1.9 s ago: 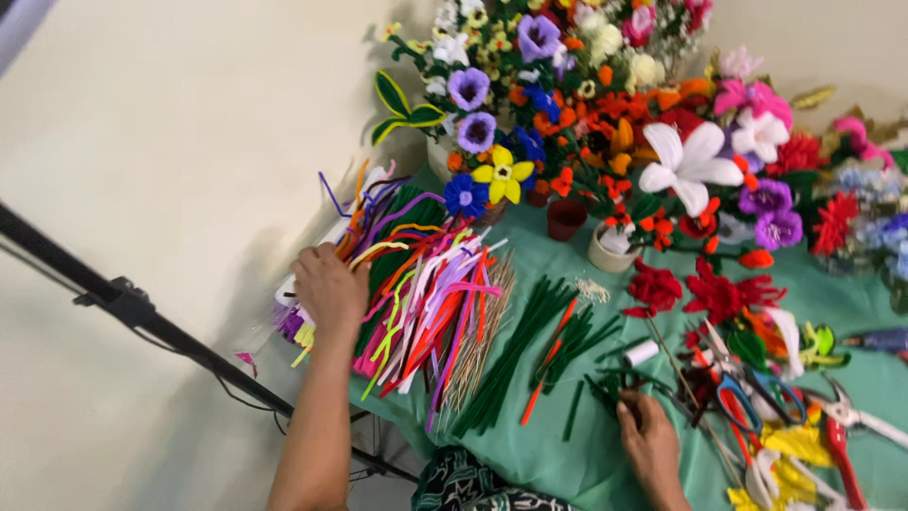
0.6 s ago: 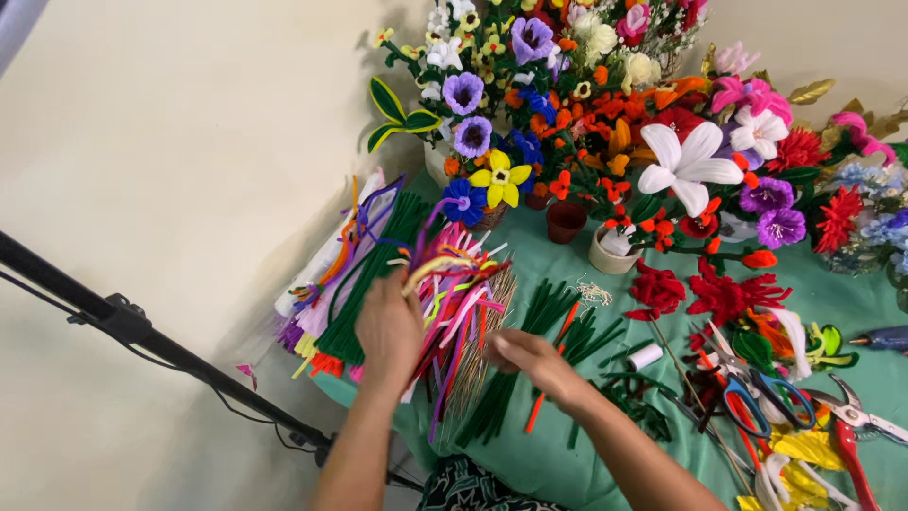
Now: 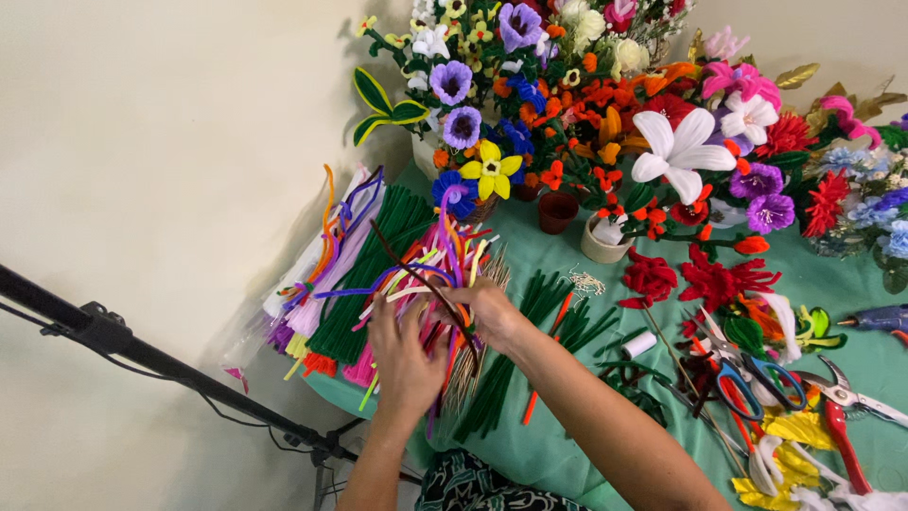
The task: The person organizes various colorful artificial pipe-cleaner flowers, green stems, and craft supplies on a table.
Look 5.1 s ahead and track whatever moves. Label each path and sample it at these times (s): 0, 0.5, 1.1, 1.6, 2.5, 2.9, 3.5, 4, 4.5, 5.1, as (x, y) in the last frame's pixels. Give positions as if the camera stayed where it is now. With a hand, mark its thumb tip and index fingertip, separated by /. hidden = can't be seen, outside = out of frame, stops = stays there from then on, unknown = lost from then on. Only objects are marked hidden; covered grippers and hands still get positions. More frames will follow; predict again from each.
bunch of bent purple, orange and blue pipe cleaners: (447, 277) (469, 251) (739, 342) (748, 378) (674, 364) (666, 359) (664, 358) (632, 337) (643, 346) (637, 355)
red pipe cleaner with hooked end: hidden hidden hidden hidden hidden hidden hidden outside (793, 360) (802, 381)
dark brown pipe cleaner: (423, 281) (444, 296) (677, 357) (676, 384) (603, 356) (622, 387) (615, 379) (593, 376) stops
left hand: (449, 333)/(423, 300) (446, 339)/(428, 305) (332, 254)/(311, 253) (356, 251)/(340, 232) (665, 425)/(670, 406) (649, 416)/(670, 412) (632, 411)/(649, 409) (610, 395)/(632, 391) (619, 400)/(637, 403) (629, 409)/(633, 388)
right hand: (436, 292)/(436, 293) (470, 301)/(461, 310) (719, 391)/(692, 378) (710, 424)/(690, 417) (698, 413)/(647, 377) (700, 412)/(682, 401) (693, 389)/(677, 397) (864, 395)/(842, 398) (645, 386)/(632, 387) (643, 390)/(646, 412)

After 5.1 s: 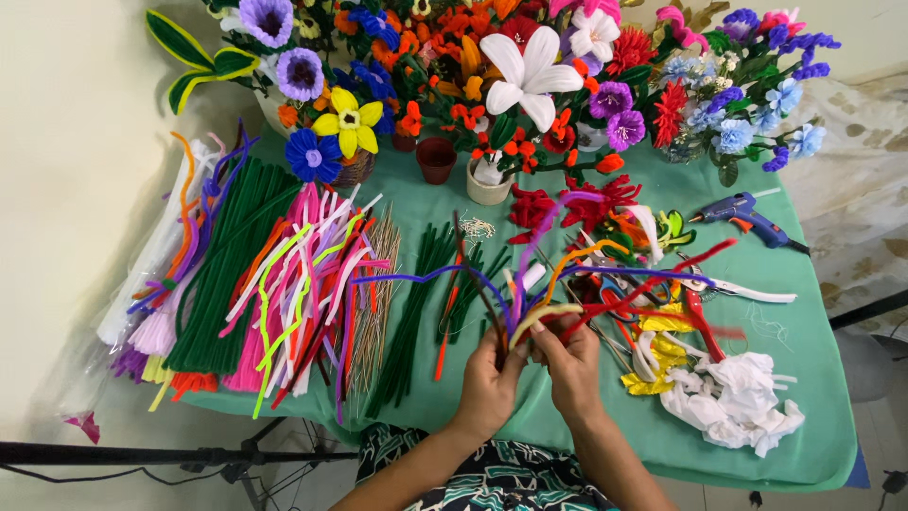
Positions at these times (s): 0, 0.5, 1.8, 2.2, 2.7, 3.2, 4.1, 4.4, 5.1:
bunch of bent purple, orange and blue pipe cleaners: (525, 291) (532, 295) (470, 271) (471, 277) (436, 315) (529, 315) (612, 317) (607, 317) (597, 313)
red pipe cleaner with hooked end: (645, 291) (662, 305) (535, 288) stops
bent red pipe cleaner: (653, 314) (694, 320) (506, 299) stops
dark brown pipe cleaner: (492, 315) (490, 311) (432, 315) (428, 292) (386, 295) (479, 299) (337, 279) (300, 247) (288, 251)
left hand: (524, 345)/(526, 323) (518, 344)/(527, 326) (478, 330)/(491, 298) (476, 331)/(492, 297) (465, 325)/(484, 306) (504, 350)/(510, 328) (291, 296)/(302, 283) (273, 279)/(269, 269) (325, 282)/(300, 258)
right hand: (534, 323)/(540, 343) (570, 324)/(560, 337) (496, 352)/(493, 332) (498, 338)/(490, 335) (491, 350)/(487, 340) (508, 347)/(505, 331) (583, 336)/(571, 327) (582, 337)/(566, 332) (569, 335)/(552, 328)

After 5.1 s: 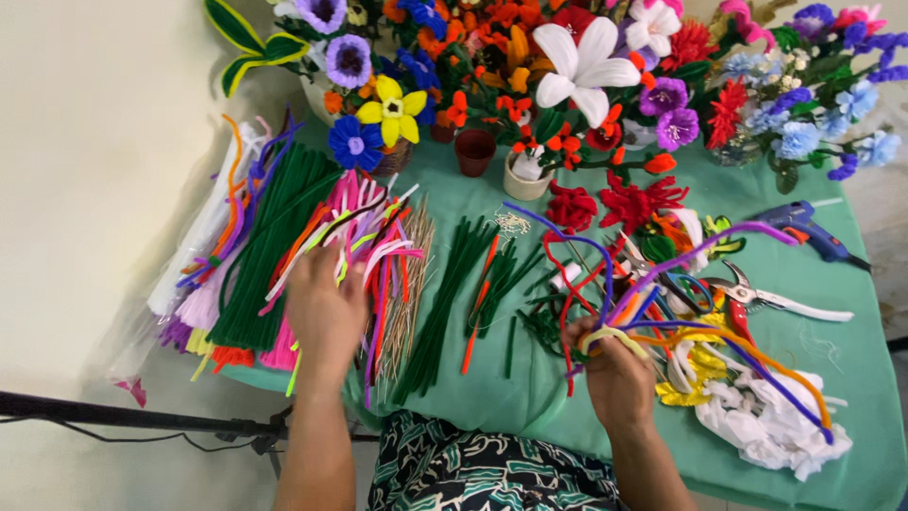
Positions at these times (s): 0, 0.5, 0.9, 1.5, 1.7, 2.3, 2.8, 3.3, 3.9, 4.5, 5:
bunch of bent purple, orange and blue pipe cleaners: (636, 315) (630, 311) (630, 317) (603, 309) (593, 309) (631, 311) (606, 331) (615, 335) (662, 313) (671, 305) (658, 301)
dark brown pipe cleaner: (329, 234) (319, 264) stops
short green pipe cleaner tie: hidden (578, 356) (566, 350) (566, 354) (567, 354) (570, 354) (549, 357) (556, 343) (550, 342) (426, 273) (388, 280)
left hand: (362, 267)/(339, 241) (580, 376)/(575, 344) (563, 348)/(575, 350) (554, 351)/(572, 366) (562, 359)/(569, 356) (556, 368)/(570, 379) (524, 334)/(534, 353) (533, 342)/(542, 365) (527, 348)/(534, 371) (431, 303)/(445, 305) (385, 303)/(386, 316)
right hand: (604, 336)/(586, 327) (609, 327)/(582, 319) (593, 331)/(567, 313) (581, 339)/(576, 354) (573, 343)/(565, 337) (590, 339)/(591, 348) (574, 359)/(569, 354) (593, 346)/(590, 335) (616, 320)/(610, 329) (635, 342)/(623, 338) (634, 346)/(622, 341)

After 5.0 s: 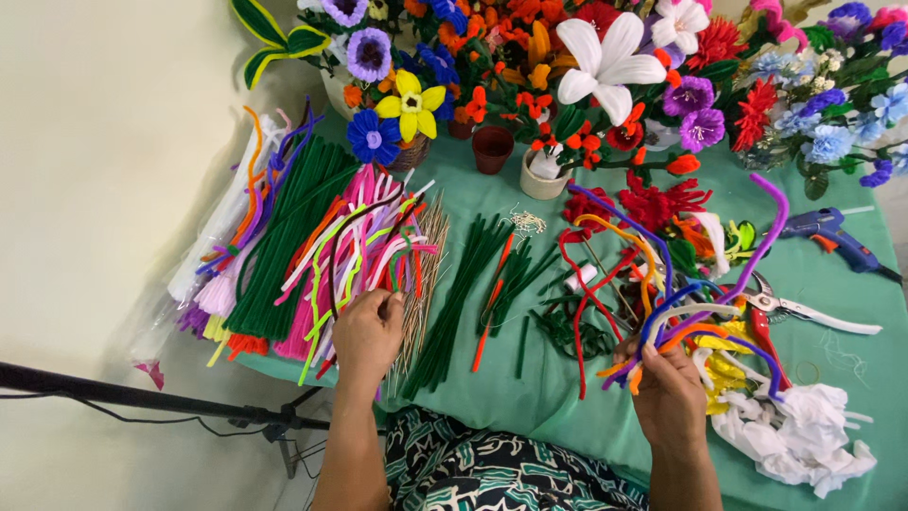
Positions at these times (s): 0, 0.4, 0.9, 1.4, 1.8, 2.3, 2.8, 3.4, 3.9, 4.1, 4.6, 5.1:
bunch of bent purple, orange and blue pipe cleaners: (674, 305) (663, 308) (610, 322) (516, 311) (488, 314) (488, 317) (552, 356) (563, 375) (348, 249) (321, 218) (339, 227) (338, 231)
left hand: (397, 296)/(397, 310) (363, 279)/(360, 292) (545, 345)/(547, 313) (536, 309)/(549, 320) (487, 285)/(502, 300) (493, 289)/(508, 306) (577, 372)/(571, 400) (566, 410)/(554, 431) (386, 269)/(381, 252) (365, 232)/(314, 202) (342, 223)/(337, 195) (377, 241)/(360, 200)
right hand: (647, 350)/(634, 345) (640, 352)/(623, 350) (589, 357)/(578, 360) (534, 373)/(538, 367) (515, 398)/(533, 417) (526, 388)/(528, 414) (599, 366)/(529, 321) (566, 309)/(573, 366) (611, 339)/(566, 333) (635, 349)/(596, 348) (657, 361)/(624, 357) (655, 364)/(623, 361)

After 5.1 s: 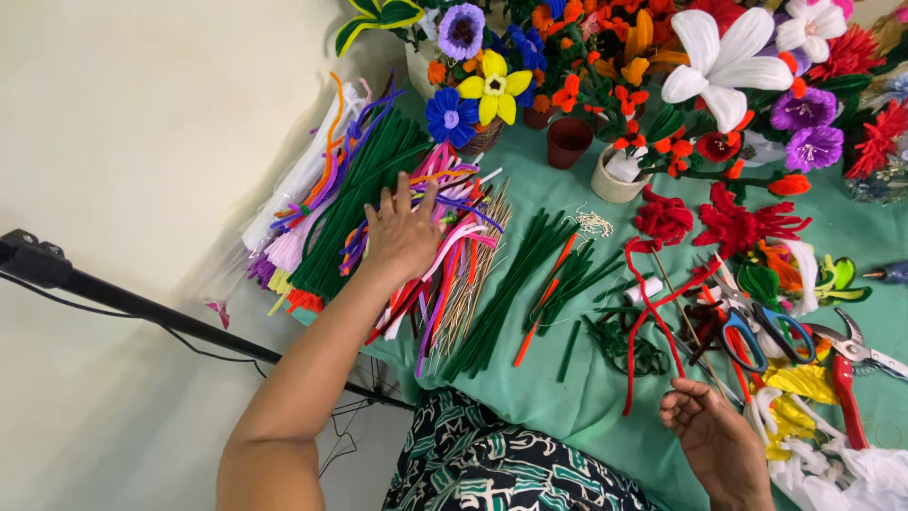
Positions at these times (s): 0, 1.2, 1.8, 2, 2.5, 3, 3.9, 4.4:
straight red pipe cleaner: hidden (397, 296) (417, 295) (466, 281) (732, 328) (673, 305) stops
loose pile of pink, white and neon pipe cleaners: (433, 263) (433, 263) (433, 263) (433, 263) (433, 263) (433, 263) (411, 242) (407, 236)
left hand: (440, 222)/(429, 179) (413, 255)/(419, 212) (416, 258)/(421, 213) (417, 257)/(421, 214) (419, 256)/(419, 206) (448, 262)/(449, 243) (429, 268)/(423, 229) (415, 259)/(415, 220)
right hand: (711, 393)/(675, 383) (411, 309)/(405, 300) (415, 311)/(414, 307) (469, 297)/(466, 289) (743, 340)/(734, 336) (664, 349)/(644, 313) (484, 261)/(474, 256) (467, 250)/(462, 249)

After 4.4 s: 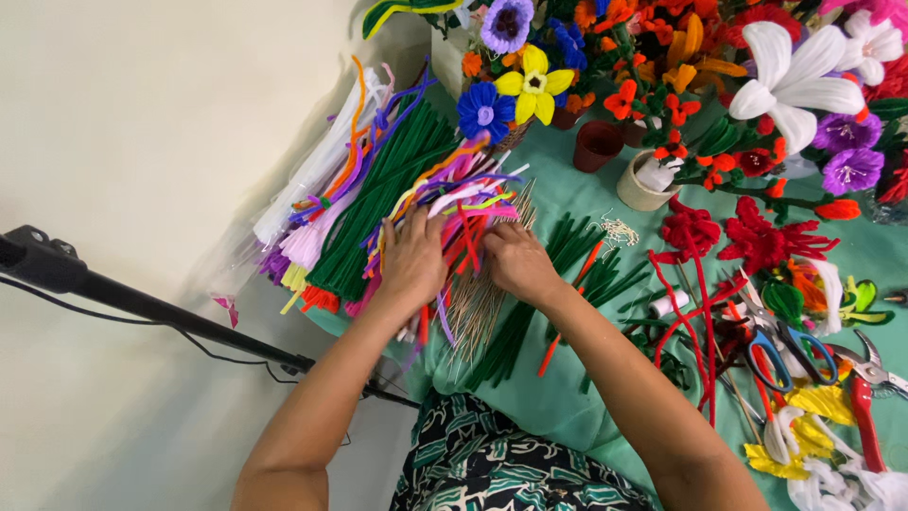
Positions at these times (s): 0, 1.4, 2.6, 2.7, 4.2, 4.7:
bunch of bent purple, orange and blue pipe cleaners: (423, 196) (414, 190) (419, 192) (418, 190) (461, 239) (470, 233)
loose pile of pink, white and neon pipe cleaners: (443, 238) (435, 231) (443, 226) (442, 224) (450, 264) (456, 256)
left hand: (440, 260)/(442, 219) (418, 266)/(431, 230) (421, 274)/(442, 244) (415, 295)/(437, 248) (420, 261)/(409, 238) (439, 282)/(431, 255)
right hand: (493, 252)/(487, 251) (467, 285)/(439, 270) (437, 285)/(438, 276) (432, 285)/(433, 268) (461, 277)/(457, 255) (458, 262)/(454, 236)

